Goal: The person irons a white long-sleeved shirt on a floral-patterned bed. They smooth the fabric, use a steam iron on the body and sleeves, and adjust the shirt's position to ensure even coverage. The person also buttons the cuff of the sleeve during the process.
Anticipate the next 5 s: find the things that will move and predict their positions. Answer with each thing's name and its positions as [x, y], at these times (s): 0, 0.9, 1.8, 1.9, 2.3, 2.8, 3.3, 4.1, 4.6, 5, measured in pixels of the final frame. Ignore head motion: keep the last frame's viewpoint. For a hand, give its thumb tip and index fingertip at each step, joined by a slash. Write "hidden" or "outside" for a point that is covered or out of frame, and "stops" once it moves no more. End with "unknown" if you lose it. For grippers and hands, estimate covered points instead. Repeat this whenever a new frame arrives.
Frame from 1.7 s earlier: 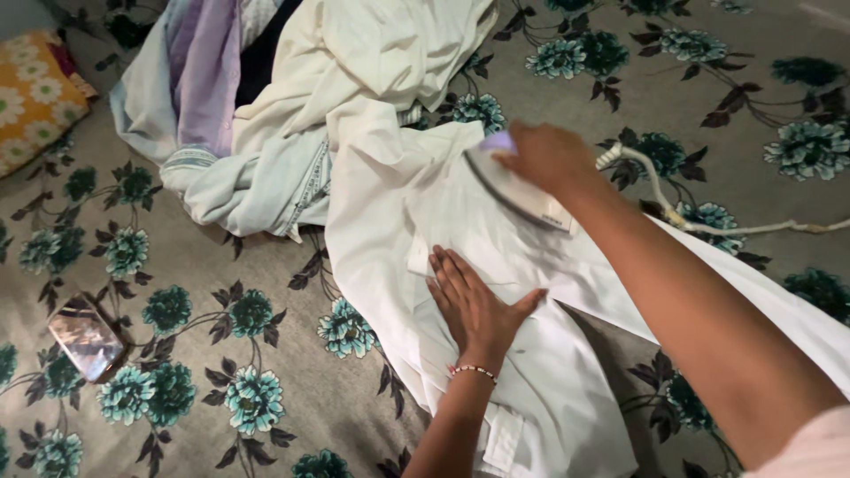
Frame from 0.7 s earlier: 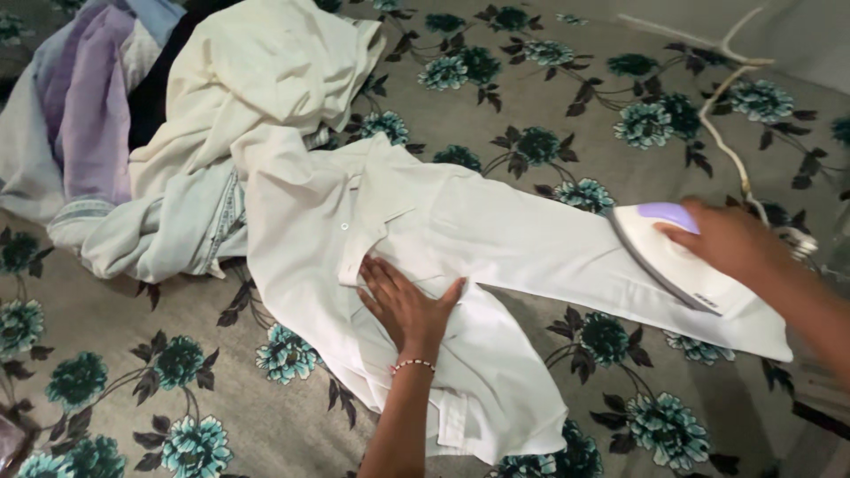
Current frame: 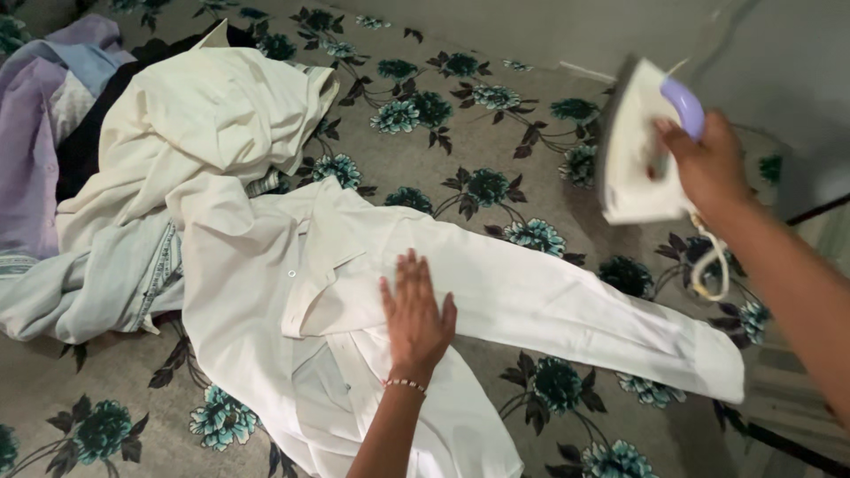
white and purple steam iron: [647, 143] [482, 77] [495, 85] [490, 83] [483, 67] [484, 58] [489, 60] [476, 61] stops
white long-sleeved shirt: [352, 319] [352, 319] [352, 319] [352, 319] [352, 319] [352, 319] [352, 319] [352, 319] [368, 328] [413, 337]
left hand: [449, 294]/[419, 255] [450, 296]/[423, 256] [451, 301]/[425, 260] [454, 300]/[426, 259] [451, 299]/[424, 259] [452, 301]/[425, 260] [451, 303]/[424, 261] [403, 302]/[387, 270] [281, 349]/[278, 351] outside
right hand: [666, 132]/[673, 130] [493, 82]/[506, 64] [512, 101]/[532, 92] [507, 107]/[521, 98] [501, 84]/[514, 79] [504, 73]/[521, 53] [512, 78]/[534, 46] [503, 317]/[517, 281] [560, 286]/[560, 279] [760, 253]/[756, 251]

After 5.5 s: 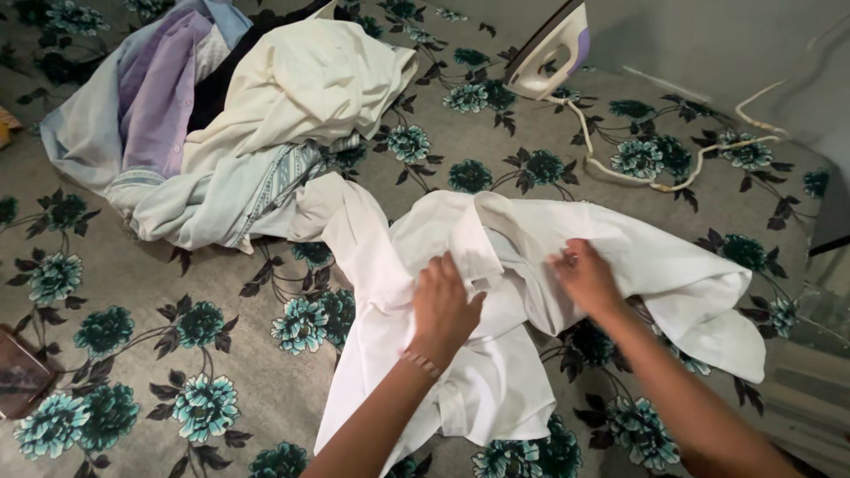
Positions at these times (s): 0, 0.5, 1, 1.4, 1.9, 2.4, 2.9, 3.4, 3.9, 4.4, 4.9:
white long-sleeved shirt: [481, 303] [478, 307] [475, 317] [513, 280] [535, 265] [514, 284] [502, 238] [545, 203] [638, 148] [541, 92] [511, 267]
left hand: [481, 292]/[448, 255] [401, 228]/[388, 218] [415, 287]/[405, 274] [458, 160]/[449, 161] [485, 77]/[459, 82] [619, 49]/[623, 19] [491, 241]/[464, 231] [531, 270]/[466, 235] [340, 271]/[335, 249] [232, 104]/[233, 93] [438, 259]/[436, 258]
right hand: [554, 260]/[571, 246] [604, 237]/[597, 233] [620, 270]/[620, 251] [712, 214]/[717, 218] [754, 147]/[745, 149] [650, 115]/outside [657, 0]/outside outside outside outside [686, 218]/[693, 211]

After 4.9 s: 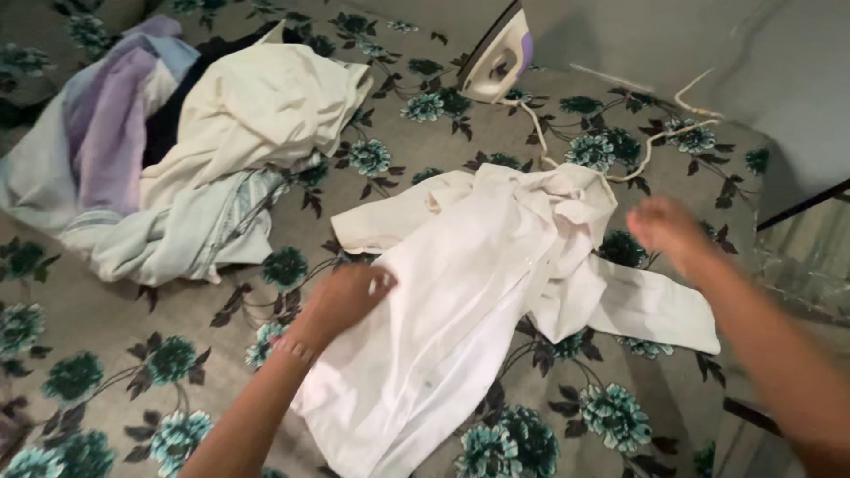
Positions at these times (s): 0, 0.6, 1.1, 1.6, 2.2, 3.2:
white long-sleeved shirt: [465, 285] [479, 258] [482, 274] [485, 256] [441, 279] [421, 277]
left hand: [390, 287]/[388, 284] [265, 79]/[255, 77] [438, 202]/[428, 177] [393, 164]/[380, 147] [256, 383]/[248, 387] [288, 351]/[284, 349]
right hand: [633, 214]/[640, 206] [709, 311]/[737, 296] [593, 286]/[603, 273] [653, 258]/[667, 248] [577, 231]/[577, 232] [466, 322]/[472, 300]

